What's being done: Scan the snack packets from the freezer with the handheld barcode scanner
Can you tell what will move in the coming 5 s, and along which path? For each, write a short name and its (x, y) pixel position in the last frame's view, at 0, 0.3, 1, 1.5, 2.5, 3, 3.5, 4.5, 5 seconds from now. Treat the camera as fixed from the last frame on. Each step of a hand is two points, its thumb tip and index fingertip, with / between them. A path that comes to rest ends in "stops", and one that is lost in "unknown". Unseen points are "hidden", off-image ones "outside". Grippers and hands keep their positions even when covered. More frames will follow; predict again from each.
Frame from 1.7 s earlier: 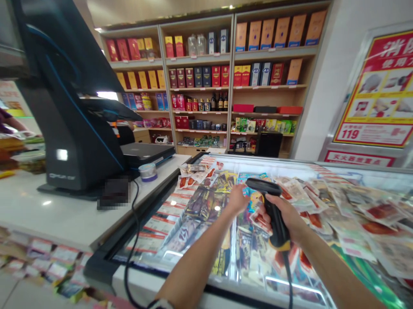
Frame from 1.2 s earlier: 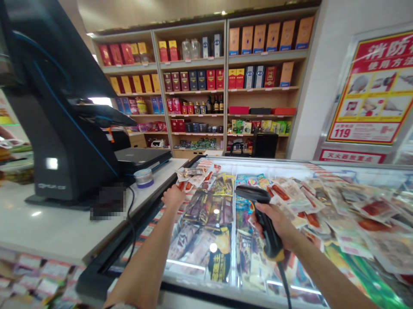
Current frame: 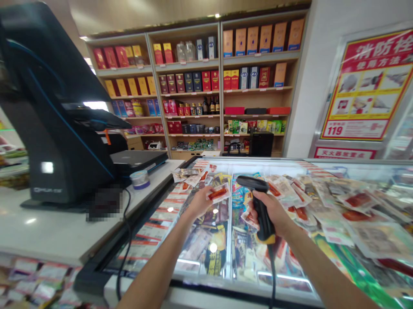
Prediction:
black and yellow barcode scanner: (261, 209) (274, 199) (266, 204) (260, 212) (265, 206) (266, 206) (261, 212) (264, 210) (264, 206)
red sausage snack packet: (219, 193) (249, 198) (244, 201) (244, 201) (244, 201) (244, 201) (244, 201) (244, 201) hidden
small red snack packet: (185, 186) (185, 186) (183, 187) (208, 195) (229, 194) (243, 193) (243, 193) (243, 193) hidden
large white-backed snack packet: hidden (197, 179) (197, 179) (197, 179) (197, 179) (212, 181) (211, 179) (218, 183) (233, 183)
left hand: (211, 201)/(216, 193) (243, 202)/(243, 192) (193, 194)/(195, 195) (211, 196)/(203, 196) (225, 197)/(225, 191) (211, 181)/(207, 177) (211, 182)/(209, 181) (215, 180)/(214, 180) (225, 180)/(221, 176)
right hand: (255, 192)/(253, 202) (270, 184)/(267, 190) (261, 189)/(259, 198) (253, 195)/(251, 207) (259, 190)/(257, 200) (260, 189)/(257, 199) (253, 196)/(253, 208) (256, 193)/(255, 206) (259, 191)/(256, 200)

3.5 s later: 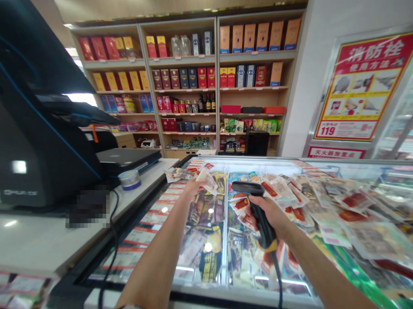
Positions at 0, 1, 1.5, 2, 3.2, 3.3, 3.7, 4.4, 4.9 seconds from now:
black and yellow barcode scanner: (260, 215) (262, 213) (263, 209) (260, 213) (255, 223) (255, 223) (255, 222) (258, 214) (259, 215)
large white-backed snack packet: (207, 180) (214, 186) (231, 186) stops
small red and white snack packet: hidden (199, 174) (199, 174) (210, 178) (213, 186) (214, 186) (214, 185) (219, 188) (219, 188)
left hand: (207, 183)/(204, 182) (211, 181)/(210, 181) (222, 181)/(217, 177) (212, 180)/(211, 181) (210, 198)/(214, 184) (210, 198)/(215, 184) (211, 198)/(214, 182) (191, 179)/(184, 176) (204, 184)/(199, 185)
right hand: (252, 198)/(251, 211) (254, 196)/(253, 209) (257, 193)/(254, 202) (253, 195)/(252, 207) (245, 206)/(245, 215) (246, 205)/(246, 215) (246, 205)/(246, 214) (253, 196)/(251, 206) (251, 198)/(249, 208)

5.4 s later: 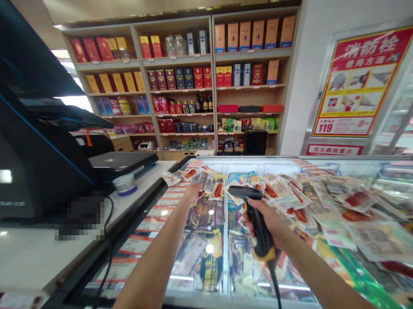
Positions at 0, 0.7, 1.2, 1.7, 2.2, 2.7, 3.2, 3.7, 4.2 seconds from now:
black and yellow barcode scanner: (257, 221) (258, 223) (271, 210) (270, 208) (264, 212) (261, 216) (258, 218) (256, 221) (256, 225)
small red and white snack packet: (218, 190) (218, 190) (221, 191) (256, 195) (241, 197) (241, 197) (241, 197) hidden hidden
small pale snack packet: (207, 184) (214, 185) (239, 193) hidden hidden hidden hidden hidden hidden
small orange-red snack packet: (190, 174) (190, 174) (190, 174) (190, 174) (190, 174) (186, 176) (189, 184) (200, 195) (204, 197)
left hand: (205, 184)/(203, 187) (211, 186)/(210, 189) (220, 187)/(220, 183) (254, 186)/(254, 183) (194, 178)/(194, 179) (204, 181)/(198, 182) (196, 187)/(188, 191) (200, 201)/(198, 195) (199, 203)/(201, 196)
right hand: (250, 201)/(247, 215) (250, 202)/(246, 213) (265, 189)/(259, 201) (265, 190)/(258, 196) (259, 195)/(254, 210) (256, 202)/(254, 215) (252, 201)/(249, 216) (250, 204)/(246, 218) (248, 205)/(245, 217)

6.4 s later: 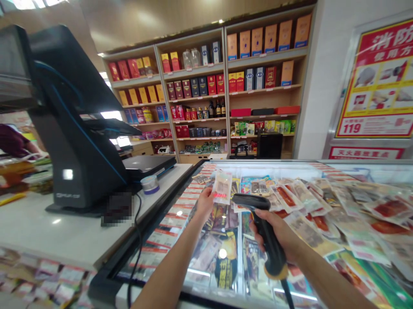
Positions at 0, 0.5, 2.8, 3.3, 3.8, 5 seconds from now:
black and yellow barcode scanner: (265, 233) (264, 233) (274, 220) (277, 215) (273, 214) (268, 227)
white snack packet with brown contents: (222, 187) (225, 185) (249, 214) stops
red and white snack packet: hidden hidden hidden (219, 171) (220, 168) (218, 203)
clear packet of dark snack: hidden hidden (233, 187) (242, 192) (242, 192) hidden
left hand: (217, 193)/(216, 193) (221, 192)/(220, 193) (232, 203)/(224, 202) (226, 174)/(224, 176) (223, 168)/(223, 168) (216, 207)/(214, 197)
right hand: (256, 211)/(254, 224) (256, 211)/(252, 224) (268, 202)/(263, 210) (272, 197)/(267, 208) (270, 197)/(263, 205) (261, 208)/(256, 217)

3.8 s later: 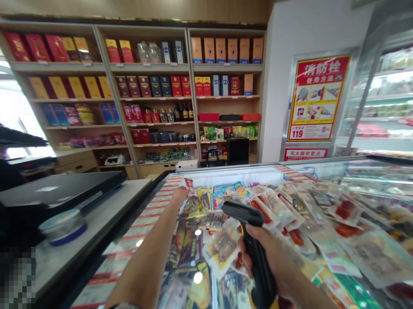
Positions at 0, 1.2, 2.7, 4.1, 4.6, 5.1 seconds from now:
black and yellow barcode scanner: (254, 251) (251, 280) outside outside outside outside
red and white snack packet: (187, 184) (182, 239) hidden hidden hidden hidden
clear packet of dark snack: (214, 220) hidden hidden (226, 200) (222, 222) (220, 225)
left hand: (190, 184)/(190, 183) (180, 247)/(177, 230) outside/(132, 304) outside outside outside
right hand: (248, 226)/(241, 238) (239, 250)/(234, 265) (166, 267)/(170, 250) (216, 214)/(216, 207) (221, 227)/(223, 227) (226, 215)/(220, 210)

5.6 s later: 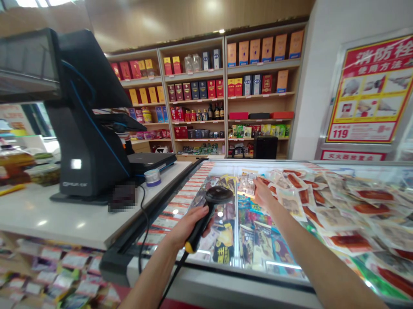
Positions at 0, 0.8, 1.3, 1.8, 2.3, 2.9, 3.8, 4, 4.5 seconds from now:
black and yellow barcode scanner: (205, 216) (216, 195) (214, 198) (212, 196) (210, 193) (199, 188) (188, 184) (195, 187) (199, 191)
clear packet of dark snack: (247, 184) (250, 171) (248, 170) (245, 171) (242, 172) (242, 172) (238, 175) (239, 177) (235, 175)
left hand: (208, 206)/(213, 214) (217, 187)/(225, 192) (217, 192)/(220, 199) (214, 189)/(220, 195) (211, 185)/(219, 191) (202, 178)/(209, 184) (193, 176)/(196, 184) (198, 178)/(204, 185) (203, 183)/(206, 193)
right hand: (252, 179)/(250, 176) (255, 168)/(254, 166) (255, 169)/(253, 167) unknown

